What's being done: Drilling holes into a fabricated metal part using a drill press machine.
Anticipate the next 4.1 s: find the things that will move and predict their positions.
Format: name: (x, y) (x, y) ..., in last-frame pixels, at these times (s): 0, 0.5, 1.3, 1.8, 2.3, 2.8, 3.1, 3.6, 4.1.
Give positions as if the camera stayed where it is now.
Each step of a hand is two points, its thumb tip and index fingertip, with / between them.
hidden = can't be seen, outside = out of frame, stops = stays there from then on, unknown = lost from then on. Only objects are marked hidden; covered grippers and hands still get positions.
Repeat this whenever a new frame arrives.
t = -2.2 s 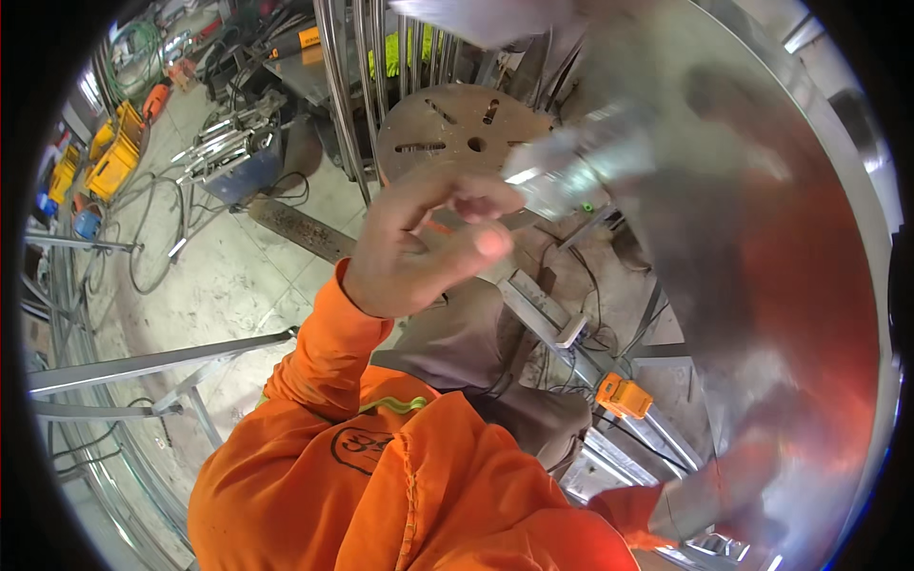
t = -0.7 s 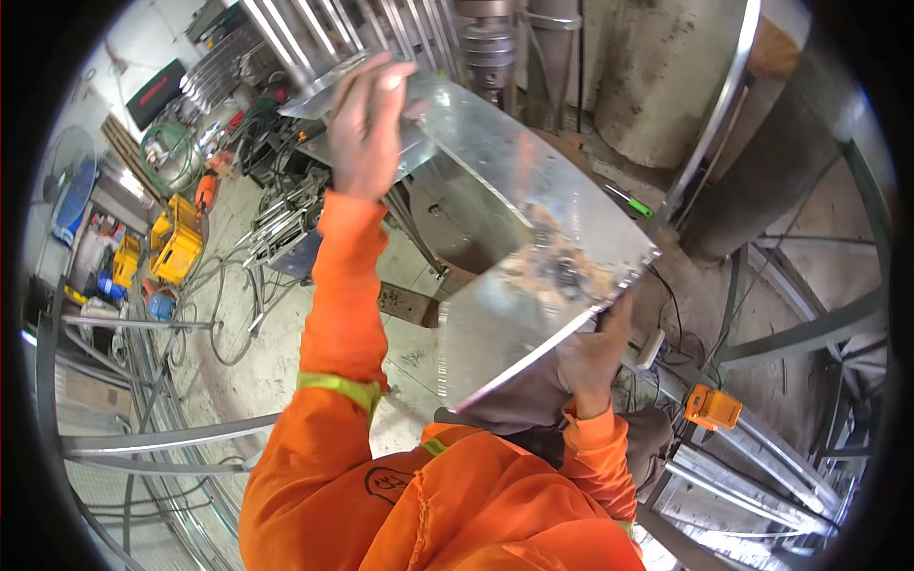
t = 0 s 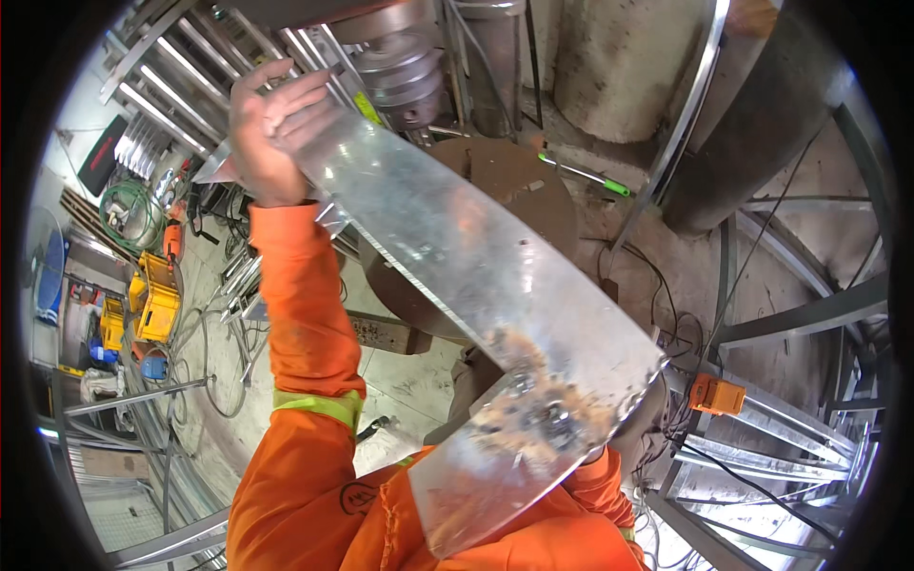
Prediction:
welded sheet metal part: (450, 250) (405, 302) (435, 271) (406, 302) (430, 277) (425, 286) (402, 300) (409, 303) (408, 304)
drill press table crank handle: hidden hidden (589, 130) (574, 156) (565, 172) (591, 135) (579, 156) (576, 129) (585, 152)
left hand: (247, 88)/(283, 63) (253, 74)/(281, 71) (258, 53)/(301, 61) (254, 49)/(299, 65) (254, 65)/(290, 72) (243, 66)/(285, 74) (234, 81)/(270, 88) (252, 52)/(297, 71) (244, 78)/(266, 82)
right hand: (534, 401)/(568, 344) (614, 210)/(608, 217) (591, 106)/(579, 114) (591, 126)/(571, 144) (555, 144)/(560, 168) (622, 111)/(600, 111) (592, 132)/(581, 146) (615, 120)/(605, 119) (595, 127)/(586, 133)

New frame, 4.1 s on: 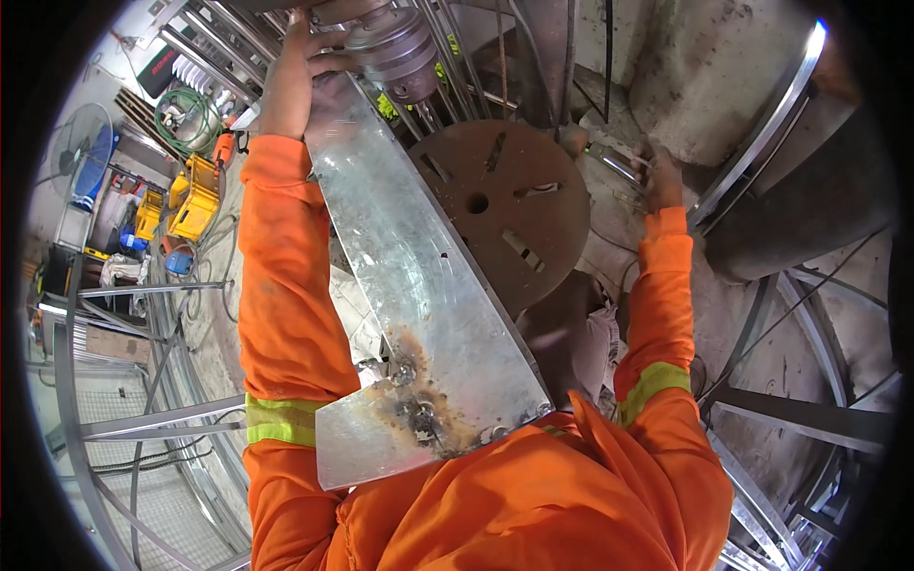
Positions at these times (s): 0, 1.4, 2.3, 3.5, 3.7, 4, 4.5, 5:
welded sheet metal part: (407, 264) (421, 252) (402, 269) (395, 275) (354, 291) (342, 277) (336, 269) (335, 285)
drill press table crank handle: (636, 160) (630, 163) (606, 186) (614, 200) (599, 161) (616, 133) (593, 193) (588, 162)
left hand: (284, 29)/(313, 30) (294, 16)/(348, 35) (291, 18)/(335, 35) (301, 56)/(301, 41) (255, 80)/(233, 46) (265, 77)/(258, 47) (275, 86)/(274, 55) (266, 100)/(268, 71)
right hand: (652, 137)/(642, 141) (668, 141)/(645, 147) (607, 163)/(604, 176) (615, 166)/(610, 173) (599, 138)/(598, 144) (628, 115)/(618, 117) (587, 180)/(583, 186) (603, 156)/(600, 163)

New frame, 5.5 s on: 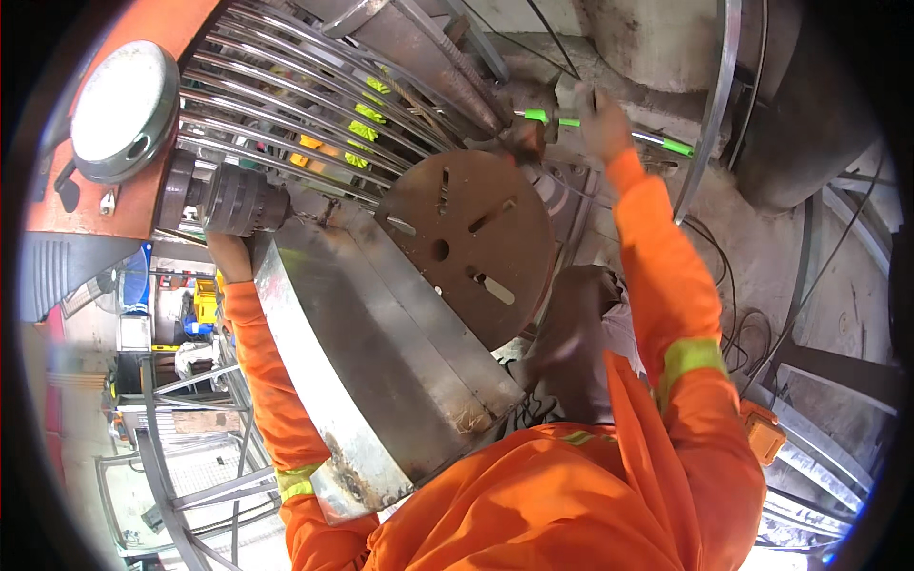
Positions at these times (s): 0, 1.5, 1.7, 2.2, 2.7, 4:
welded sheet metal part: (371, 343) (387, 353) (397, 349) (388, 327) (402, 349) (398, 347)
drill press table crank handle: (568, 100) (600, 190) (594, 119) (600, 175) (583, 183) (593, 187)
left hand: (225, 217)/(222, 197) (253, 223)/(250, 206) (259, 199)/(244, 181) (223, 184)/(262, 153) (254, 233)/(245, 215) (265, 210)/(278, 197)
right hand: (572, 90)/(585, 104) (611, 166)/(616, 160) (610, 99)/(621, 108) (610, 156)/(617, 162) (593, 149)/(596, 154) (602, 161)/(612, 156)

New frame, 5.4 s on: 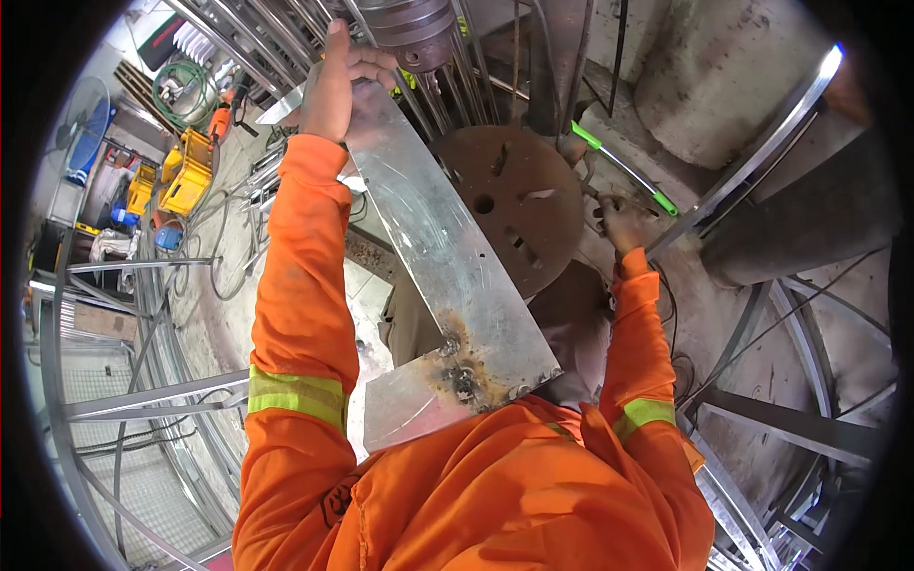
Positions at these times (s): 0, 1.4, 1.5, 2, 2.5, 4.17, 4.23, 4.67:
welded sheet metal part: (436, 250) (454, 167) (459, 165) (427, 166) (394, 159) (390, 168) (405, 160) (405, 159)
left hand: (332, 24)/(392, 60) (356, 33)/(384, 72) (370, 47)/(377, 80) (368, 88)/(344, 136) (322, 113)/(307, 158) (362, 117)/(358, 120) (372, 109)/(375, 106) (375, 97)/(361, 126)
right hand: (602, 197)/(602, 203) (676, 213)/(623, 198) (677, 180)/(630, 176) (641, 104)/(608, 114) (567, 84)/(539, 99) unknown

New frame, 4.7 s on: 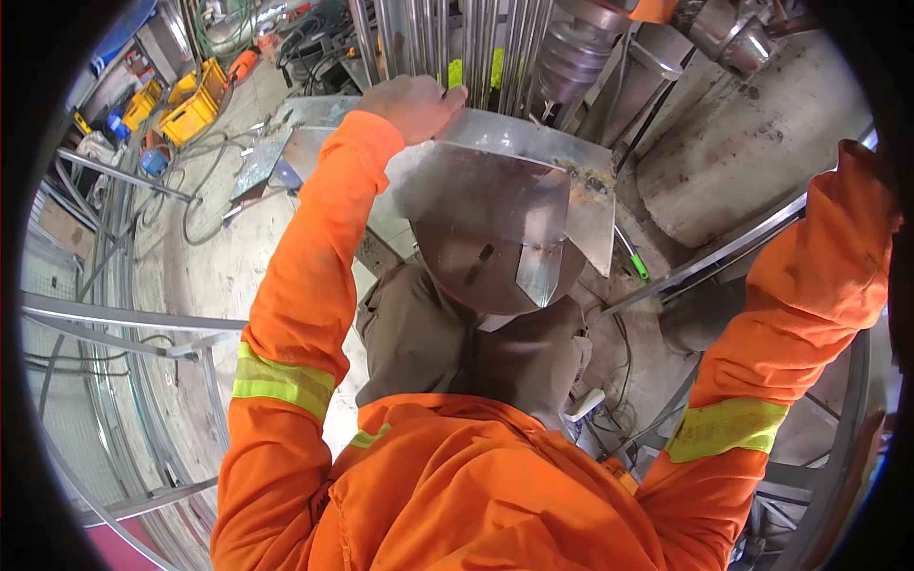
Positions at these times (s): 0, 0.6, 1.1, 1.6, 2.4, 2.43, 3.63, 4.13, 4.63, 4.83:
drill press feed lever: (797, 26) (791, 48) (767, 50) (747, 56) (732, 62) (728, 62) (714, 63) (711, 66) stops
left hand: (458, 96)/(425, 116) (460, 96)/(426, 119) (459, 92)/(423, 124) (463, 100)/(429, 123) (462, 100)/(428, 123) (461, 100)/(428, 123) (463, 94)/(425, 124) (452, 104)/(443, 110) unknown
right hand: (687, 10)/outside (777, 45)/(772, 22) (758, 53)/(722, 20) (850, 204)/(785, 155) (807, 224)/(737, 190) (798, 226)/(733, 193) (755, 265)/(696, 211) (741, 263)/(686, 208) (730, 250)/(681, 211) (732, 258)/(681, 218)

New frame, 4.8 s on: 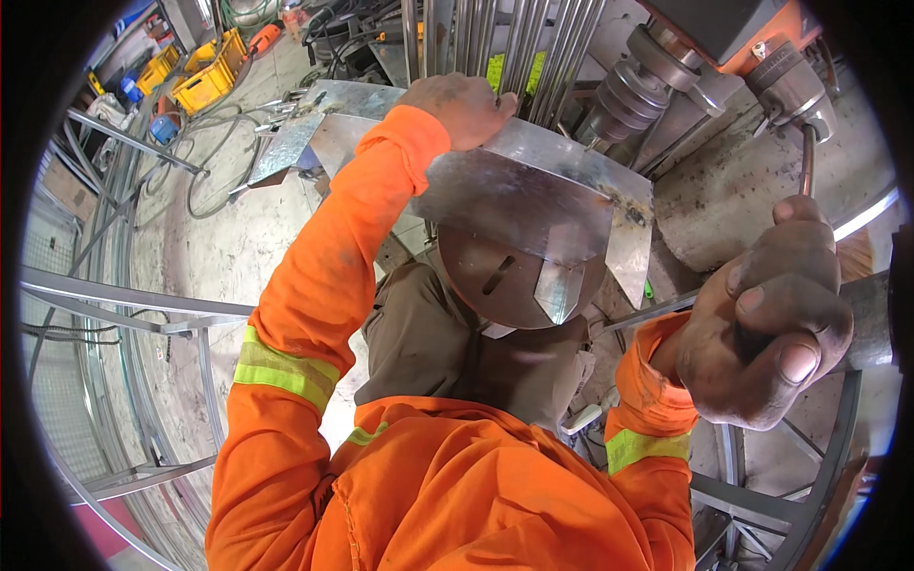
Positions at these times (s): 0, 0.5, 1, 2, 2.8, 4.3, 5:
drill press feed lever: (807, 167) (803, 164) (802, 164) (796, 168) (790, 170) (786, 171) (783, 167)
left hand: (508, 98)/(464, 129) (510, 103)/(470, 125) (509, 98)/(465, 129) (505, 101)/(473, 117) (504, 104)/(467, 125) (484, 113)/(479, 112) (477, 118)/(478, 107)
right hand: (794, 352)/(749, 294) (793, 361)/(748, 298) (782, 366)/(734, 309) (751, 360)/(713, 310) (727, 366)/(695, 312) (720, 370)/(684, 314) (716, 366)/(684, 311)

